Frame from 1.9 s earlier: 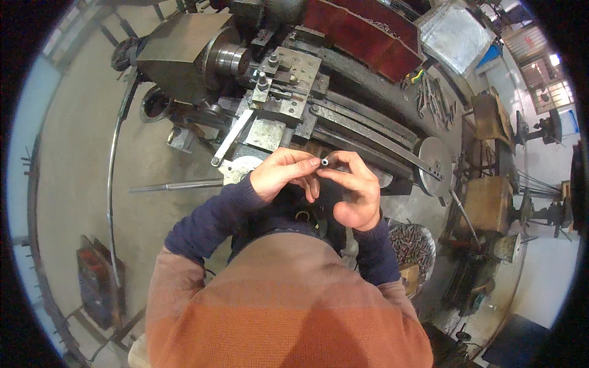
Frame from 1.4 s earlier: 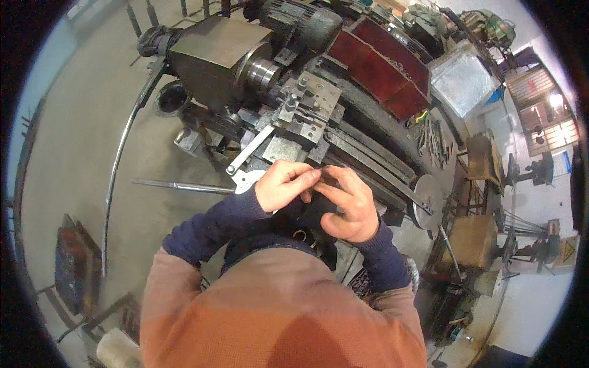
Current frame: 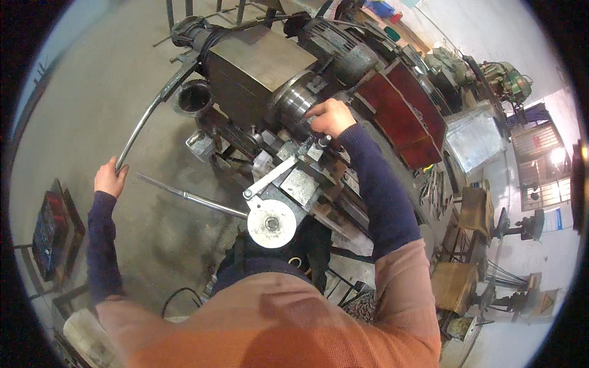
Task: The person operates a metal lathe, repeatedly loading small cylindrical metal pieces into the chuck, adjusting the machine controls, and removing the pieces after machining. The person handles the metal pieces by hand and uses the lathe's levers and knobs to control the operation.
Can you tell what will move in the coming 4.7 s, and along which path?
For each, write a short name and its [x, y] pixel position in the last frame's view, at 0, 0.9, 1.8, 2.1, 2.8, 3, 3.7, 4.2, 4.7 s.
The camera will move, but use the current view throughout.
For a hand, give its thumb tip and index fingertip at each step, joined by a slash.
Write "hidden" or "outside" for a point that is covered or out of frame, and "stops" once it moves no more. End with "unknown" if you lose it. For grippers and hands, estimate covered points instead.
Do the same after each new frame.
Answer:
long curved metal lever: [134, 136] [112, 117] stops
steel lever with brass-colored disc: [207, 202] [207, 202] [207, 204] [207, 206] [207, 202] [214, 203] [240, 186] [246, 187] [225, 178]
steel lever with gray disc: [435, 292] [435, 292] [424, 284] [410, 293] [407, 293] [416, 291] [404, 298] [424, 290] [431, 299]
metal lathe tool slide: [321, 158] [321, 158] [321, 158] [337, 143] [341, 142] [343, 142] [346, 143] [351, 147] [347, 138]
left hand: [124, 167]/[115, 163] [184, 139]/[181, 132] [136, 172]/[138, 172] [128, 179]/[129, 176] [129, 171]/[128, 168] [140, 171]/[141, 173] [186, 124]/[186, 124] [187, 123]/[188, 125] [175, 129]/[170, 125]
right hand: [316, 125]/[310, 115] [380, 150]/[377, 133] [418, 291]/[424, 291] [400, 306]/[406, 305] [397, 307]/[403, 307] [407, 304]/[412, 305] [392, 311]/[396, 315] [417, 299]/[422, 301] [397, 297]/[413, 294]

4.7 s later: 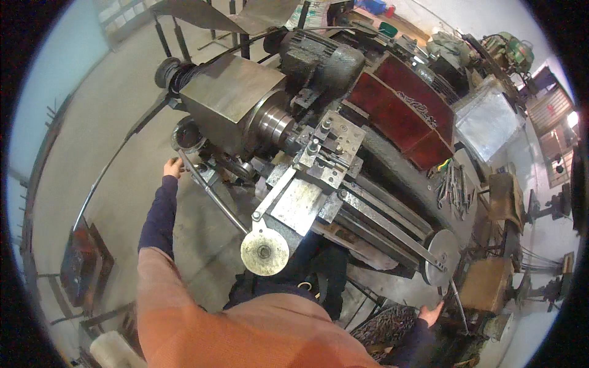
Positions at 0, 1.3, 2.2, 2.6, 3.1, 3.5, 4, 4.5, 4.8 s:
small hollow metal cylinder: [294, 138] hidden [286, 174] [287, 174] [267, 172] [301, 133] [298, 127] [302, 134] [302, 132]
long curved metal lever: [112, 160] [113, 155] [123, 187] [123, 187] [123, 187] [123, 187] [130, 180] [112, 147] [117, 152]
left hand: [184, 159]/[179, 155] [113, 155]/[109, 151] [277, 165]/[293, 178] [282, 168]/[289, 173] [270, 158]/[271, 166] [192, 145]/[190, 134] [137, 200]/[128, 186] [107, 161]/[107, 156] [157, 148]/[154, 141]
right hand: [426, 306]/[444, 301] [301, 135]/[300, 129] [300, 209]/[286, 186] [293, 212]/[283, 188] [283, 197]/[268, 178] [307, 145]/[306, 135] [303, 137]/[303, 132] [305, 138]/[304, 133] [320, 146]/[314, 128]

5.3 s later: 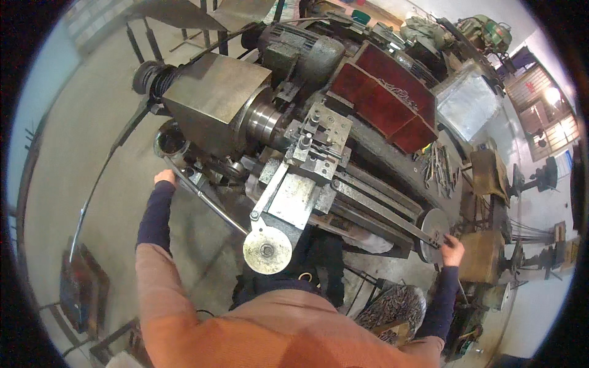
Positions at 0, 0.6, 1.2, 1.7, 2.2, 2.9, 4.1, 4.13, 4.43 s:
small hollow metal cylinder: [287, 133] [287, 133] [287, 133] [287, 133] [287, 133] [287, 133] [288, 205] [289, 207] [320, 230]
steel lever with brass-colored disc: [216, 209] [219, 208] [225, 212] [226, 215] [238, 228] stops
steel lever with gray disc: [463, 293] [445, 274] [431, 286] [446, 270] [455, 283] stops
left hand: [176, 174]/[175, 169] [185, 157]/[179, 156] [185, 157]/[180, 158] [180, 157]/[177, 157] [173, 172]/[164, 165] [187, 180]/[181, 177] [205, 201]/[201, 197] [232, 204]/[228, 203] [311, 223]/[313, 232]
right hand: [443, 248]/[447, 238] [442, 285]/[447, 285] [423, 301]/[428, 304] [446, 278]/[449, 280] [417, 290]/[428, 286] [433, 244]/[437, 231] [305, 221]/[299, 205] [304, 232]/[300, 217] [329, 258]/[324, 244]

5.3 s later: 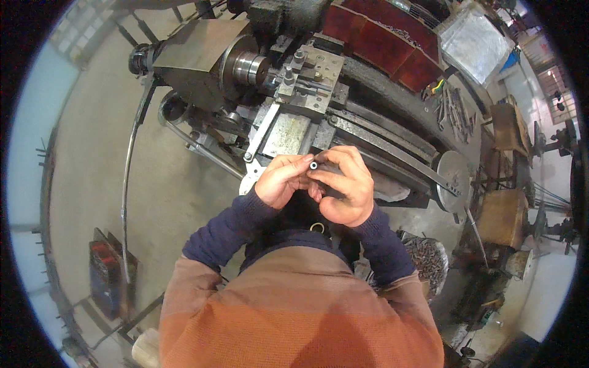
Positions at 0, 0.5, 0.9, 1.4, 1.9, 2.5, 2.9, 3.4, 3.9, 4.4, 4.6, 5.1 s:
small hollow metal cylinder: [314, 166] [321, 161] [325, 153] [396, 48] hidden hidden hidden hidden hidden hidden hidden hidden
small hollow metal cylinder: hidden hidden hidden hidden hidden hidden hidden [412, 219] [345, 201] [344, 198] [344, 194] [339, 189]
left hand: [304, 156]/[320, 172] [311, 151]/[319, 171] [304, 160]/[313, 167] [232, 136]/[240, 131] [230, 129]/[230, 120] [231, 132]/[231, 124] [231, 135]/[232, 126] [291, 170]/[296, 158] [337, 193]/[338, 204] [340, 189]/[337, 204] [337, 187]/[336, 200] [326, 183]/[330, 199]
right hand: [326, 189]/[317, 171] [324, 185]/[317, 167] [337, 182]/[329, 161] [397, 93]/[407, 65] [444, 274]/[452, 266] [410, 288]/[414, 289] [414, 280]/[417, 283] [411, 243]/[414, 224] [361, 241]/[352, 203] [355, 238]/[345, 200] [354, 234]/[343, 198] [343, 222]/[336, 195]

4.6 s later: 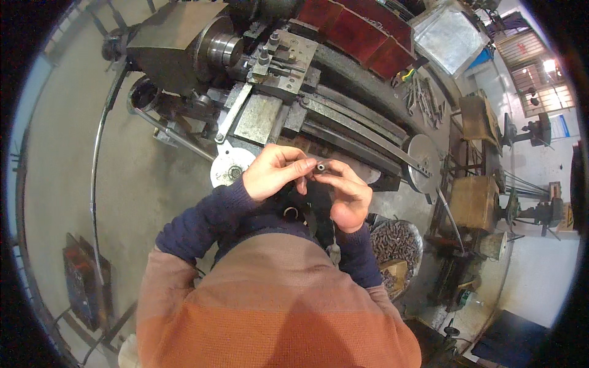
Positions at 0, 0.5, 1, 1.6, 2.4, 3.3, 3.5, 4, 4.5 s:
small hollow metal cylinder: [321, 167] [315, 164] [308, 165] [299, 160] [250, 74] [253, 62] [251, 63] [248, 57] [248, 57]
long curved metal lever: [97, 147] [97, 147] [97, 147] [97, 147] [97, 147] [95, 148] [74, 148] stops
left hand: [313, 161]/[312, 176] [301, 159]/[305, 176] [297, 160]/[304, 179] [292, 157]/[297, 164] [161, 108]/[163, 103] [92, 186]/[87, 182] [68, 172]/[65, 168] [147, 132]/[142, 128] [150, 132]/[147, 126]
right hand: [334, 208]/[319, 174] [320, 198]/[312, 170] [319, 199]/[310, 172] [309, 192]/[303, 166] [259, 82]/[251, 72] [259, 68]/[252, 61] [258, 66]/[251, 62] [290, 75]/[280, 54] [441, 192]/[446, 184]

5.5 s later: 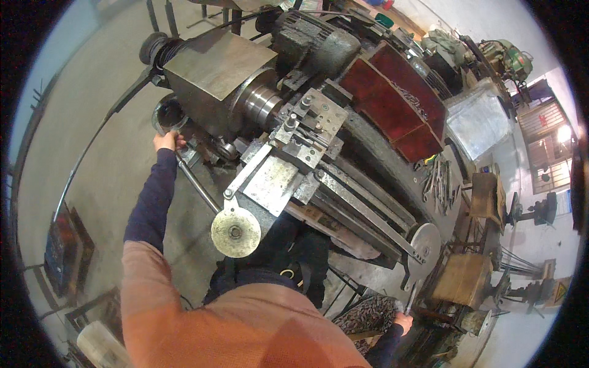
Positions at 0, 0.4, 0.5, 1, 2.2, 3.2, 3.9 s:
small hollow metal cylinder: [283, 117] [283, 117] [283, 117] [283, 117] hidden [267, 214] [268, 215]
long curved metal lever: [91, 141] [91, 141] [91, 141] [91, 141] [89, 143] [96, 169] [96, 169]
steel lever with brass-colored disc: [197, 185] [194, 183] [193, 183] [185, 179] stops
steel lever with gray disc: [410, 300] [423, 291] [431, 286] [437, 299] stops
left hand: [174, 132]/[172, 132] [171, 134]/[167, 133] [170, 133]/[166, 132] [167, 143]/[161, 140] [91, 149]/[86, 150] [260, 196]/[271, 206] [264, 207]/[270, 213]
right hand: [401, 312]/[405, 318] [417, 302]/[422, 306] [427, 292]/[432, 295] [403, 296]/[418, 291] [268, 121]/[269, 115] [276, 239]/[271, 225] [277, 243]/[272, 217]

